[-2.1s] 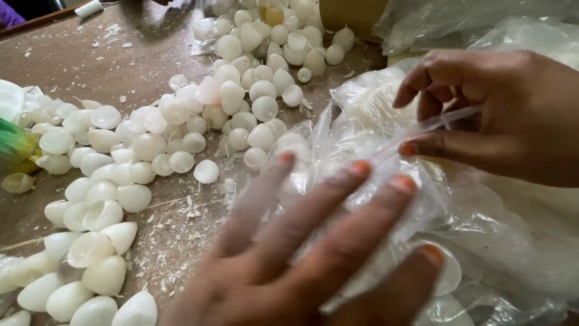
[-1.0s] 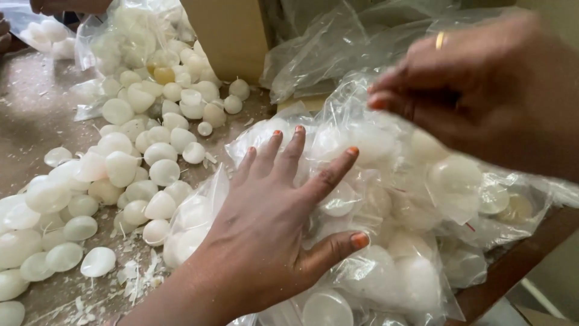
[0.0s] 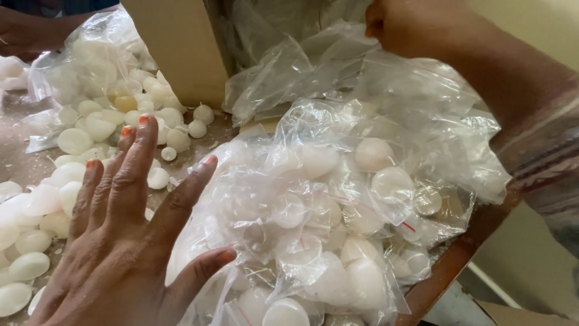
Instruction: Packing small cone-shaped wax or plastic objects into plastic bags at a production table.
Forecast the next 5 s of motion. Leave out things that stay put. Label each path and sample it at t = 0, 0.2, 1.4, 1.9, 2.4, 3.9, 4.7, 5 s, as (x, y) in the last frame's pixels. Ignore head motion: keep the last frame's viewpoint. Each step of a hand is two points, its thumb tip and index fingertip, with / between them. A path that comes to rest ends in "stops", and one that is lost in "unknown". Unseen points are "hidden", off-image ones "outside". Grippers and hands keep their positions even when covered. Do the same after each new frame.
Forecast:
clear plastic zip bag: hidden (301, 34) outside outside outside outside outside outside
small white wax cone: hidden hidden hidden hidden (62, 224) hidden outside outside
left hand: (222, 256)/(203, 165) (187, 271)/(149, 169) outside outside/(10, 318) outside outside outside outside
right hand: (369, 38)/(371, 31) (321, 16)/(329, 19) (66, 258)/(89, 243) (140, 229)/(135, 217) (95, 238)/(106, 210) outside outside outside

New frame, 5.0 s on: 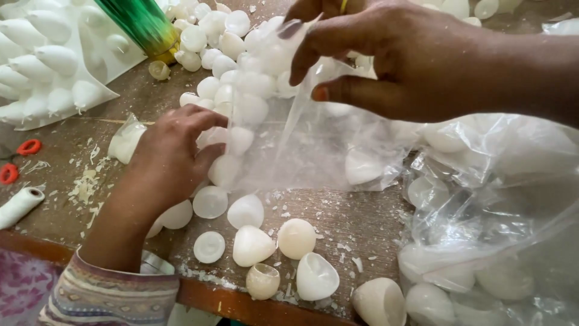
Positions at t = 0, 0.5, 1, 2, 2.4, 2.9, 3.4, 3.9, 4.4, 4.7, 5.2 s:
clear plastic zip bag: (308, 131) (328, 155) (312, 148) (266, 93) (270, 93) (253, 138) (282, 128) (285, 137) (273, 144) (276, 166) (260, 146)
small white wax cone: (364, 167) (359, 176) (351, 168) (274, 135) (278, 152) (304, 152) (326, 153) (346, 154) (327, 169) stops
cream wax cone: (224, 169) (284, 168) (263, 114) (285, 119) (294, 121) (264, 150) (270, 121) (317, 134) (293, 156) (294, 168) (294, 159)
left hand: (224, 150)/(225, 127) (285, 182)/(280, 128) (253, 86)/(259, 69) (227, 51)/(236, 65) (229, 55)/(217, 68) (202, 52)/(221, 55) (236, 95)/(266, 95) (224, 150)/(243, 107) (209, 135)/(224, 110) (237, 170)/(240, 121) (174, 119)/(190, 128)
right hand: (319, 81)/(309, 73) (289, 87)/(289, 105) (286, 113)/(298, 100) unknown

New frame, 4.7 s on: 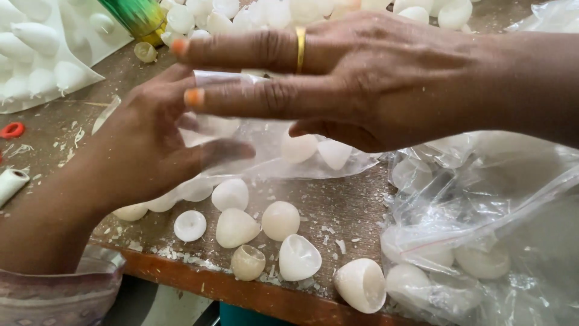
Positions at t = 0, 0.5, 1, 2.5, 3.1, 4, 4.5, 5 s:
clear plastic zip bag: (280, 145) (264, 124) (257, 130) (296, 162) (285, 141) (266, 97) (249, 110) (240, 107)
small white wax cone: (335, 154) (335, 151) (337, 157) hidden hidden (309, 156) (336, 154) (333, 152)
cream wax cone: (299, 147) (299, 138) (303, 144) hidden (297, 148) (289, 130) (311, 135) (307, 134)
large white wax cone: hidden hidden hidden (222, 142) (233, 110) (282, 101) (298, 112) (295, 114)
left hand: (239, 151)/(242, 100) (173, 98)/(190, 106) (213, 161)/(200, 138) (202, 168)/(177, 111) (212, 132)/(202, 112) (192, 99)/(204, 86) (172, 135)/(171, 118) (171, 118)/(144, 85)
right hand: (293, 126)/(212, 95) (278, 105)/(233, 97) (278, 111)/(265, 103) (288, 127)/(257, 130) (310, 129)/(301, 117) (302, 46)/(303, 60) (282, 88)/(263, 77) (277, 95)/(277, 86)

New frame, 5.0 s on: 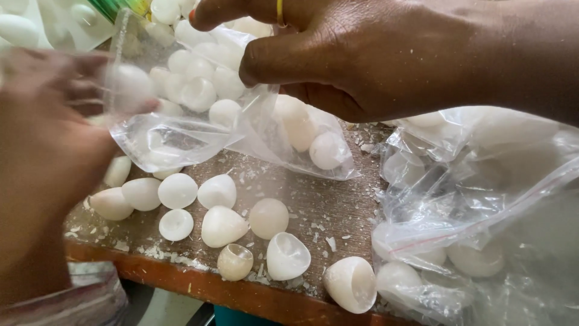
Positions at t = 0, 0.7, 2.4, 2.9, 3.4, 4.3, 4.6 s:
clear plastic zip bag: (231, 104) (269, 112) (232, 88) (244, 85) (258, 95) (254, 92) (265, 96)
cream wax cone: (300, 131) (288, 128) hidden hidden hidden hidden hidden
large white wax cone: (288, 110) (282, 99) hidden hidden hidden (304, 125) (318, 132)
white wax cone: (129, 88) (225, 80) hidden hidden hidden (256, 134) (273, 130)
left hand: (160, 116)/(131, 81) (200, 95)/(201, 37) (257, 102)/(247, 75) (260, 94)/(243, 99) (270, 119)/(268, 110) (152, 59)/(185, 81) (145, 56)/(145, 63)
right hand: (269, 91)/(269, 82) (291, 78)/(281, 67) (297, 122)/outside (291, 142)/(305, 78) (296, 122)/(322, 95) (292, 57)/(291, 56) (302, 86)/(304, 72)

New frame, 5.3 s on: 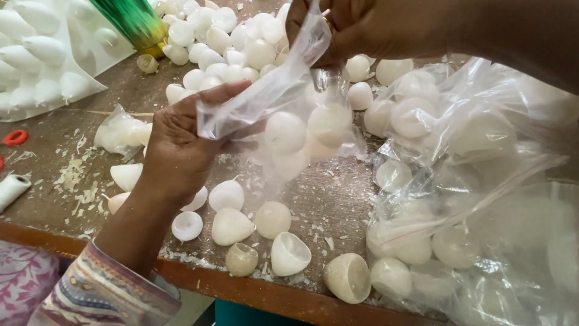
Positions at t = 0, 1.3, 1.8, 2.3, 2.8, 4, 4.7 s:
clear plastic zip bag: (285, 109) (395, 172) (473, 162) (451, 133) (519, 116) hidden hidden
crinkled clear plastic zip bag: hidden hidden hidden hidden hidden (382, 33) (325, 95)
left hand: (238, 114)/(249, 96) (395, 234)/(422, 165) (397, 222)/(465, 154) (472, 234)/(488, 145) (533, 234)/(539, 123) (376, 93)/outside (279, 66)/(281, 53)
right hand: (311, 61)/(305, 58) (467, 123)/(434, 131) (528, 107)/(498, 86) outside outside outside (350, 55)/(359, 53)

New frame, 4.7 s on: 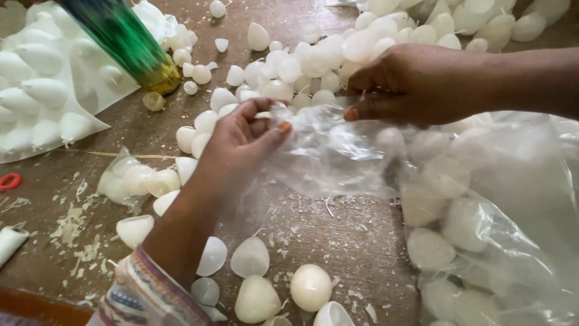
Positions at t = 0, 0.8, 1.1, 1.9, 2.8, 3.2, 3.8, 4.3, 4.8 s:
crinkled clear plastic zip bag: (330, 152) (319, 164) (320, 136) (303, 147) (284, 173) (293, 207) (308, 190) (288, 201) (282, 192)
white wax cone: hidden hidden hidden (165, 207) (167, 138) (257, 191) hidden hidden hidden
left hand: (284, 127)/(284, 108) (284, 129)/(260, 88) (247, 101)/(223, 80) (277, 133)/(278, 118) (183, 151)/(175, 122) (251, 190)/(262, 168) (259, 218)/(259, 215) (217, 188)/(237, 201) (222, 220)/(248, 202)
right hand: (356, 114)/(363, 109) (325, 117)/(322, 101) (346, 77)/(352, 85) (344, 179)/(291, 187) (338, 209)/(325, 206) (326, 212)/(319, 217) (315, 175)/(311, 165) (315, 202)/(295, 196) (331, 190)/(296, 189)

